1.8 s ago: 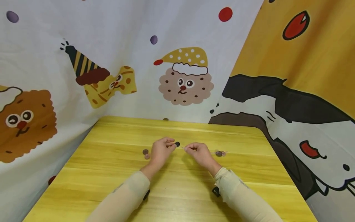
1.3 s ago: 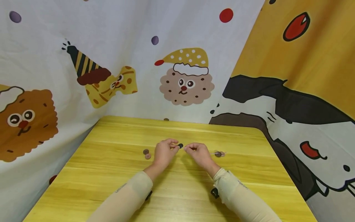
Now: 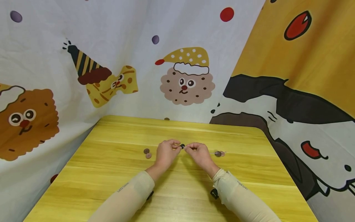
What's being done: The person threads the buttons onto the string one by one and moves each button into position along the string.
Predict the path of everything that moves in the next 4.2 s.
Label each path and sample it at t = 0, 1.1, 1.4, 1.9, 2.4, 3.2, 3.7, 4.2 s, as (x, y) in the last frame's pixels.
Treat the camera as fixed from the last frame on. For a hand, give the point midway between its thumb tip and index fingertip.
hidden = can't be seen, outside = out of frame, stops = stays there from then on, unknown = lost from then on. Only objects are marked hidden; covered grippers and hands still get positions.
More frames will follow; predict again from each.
black button: (183, 146) (184, 151) (184, 152) (185, 154) (184, 153) (185, 152) (199, 150) (213, 152)
thin pale string: (185, 148) (186, 150) (186, 151) (185, 151) (185, 150) (184, 148) (190, 149) (195, 148)
right hand: (186, 149) (186, 151) (185, 153) (186, 154) (186, 154) (184, 155) (199, 152) (212, 153)

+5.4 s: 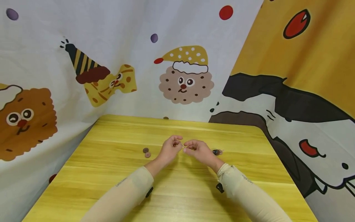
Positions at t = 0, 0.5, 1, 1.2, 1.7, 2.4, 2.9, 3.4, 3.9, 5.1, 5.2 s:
pinkish-brown button: (148, 155) (148, 155) (148, 155) (148, 154) (152, 152) (179, 142) (183, 144) stops
left hand: (184, 142) (173, 139) (145, 149) (149, 153) (153, 153) (178, 144) (183, 146) stops

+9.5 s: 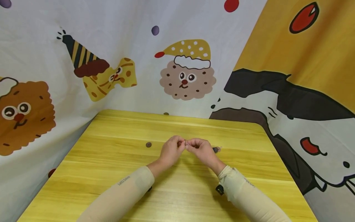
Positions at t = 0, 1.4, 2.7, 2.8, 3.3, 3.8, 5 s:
pinkish-brown button: (186, 146) (211, 150) hidden hidden hidden hidden hidden
dark brown button: (149, 144) (149, 144) (149, 144) (149, 144) (148, 144) (149, 145) (179, 136)
thin pale string: (185, 144) (193, 147) (185, 144) (186, 145) (186, 146) (186, 146) (185, 140)
left hand: (185, 144) (177, 147) (176, 140) (170, 138) (150, 144) (150, 146) (178, 136)
right hand: (186, 147) (211, 152) (187, 146) (188, 147) (187, 148) (188, 149) (187, 142)

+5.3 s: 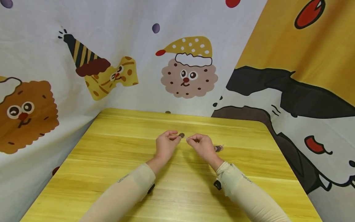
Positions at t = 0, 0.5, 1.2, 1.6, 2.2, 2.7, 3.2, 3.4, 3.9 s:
dark brown button: (181, 135) (182, 136) (184, 137) (185, 138) (184, 145) (183, 146) stops
left hand: (181, 136) (182, 136) (184, 137) (185, 139) (185, 138) (184, 140) (184, 142) stops
right hand: (188, 141) (188, 141) (187, 142) (187, 140) (186, 144) (185, 146) stops

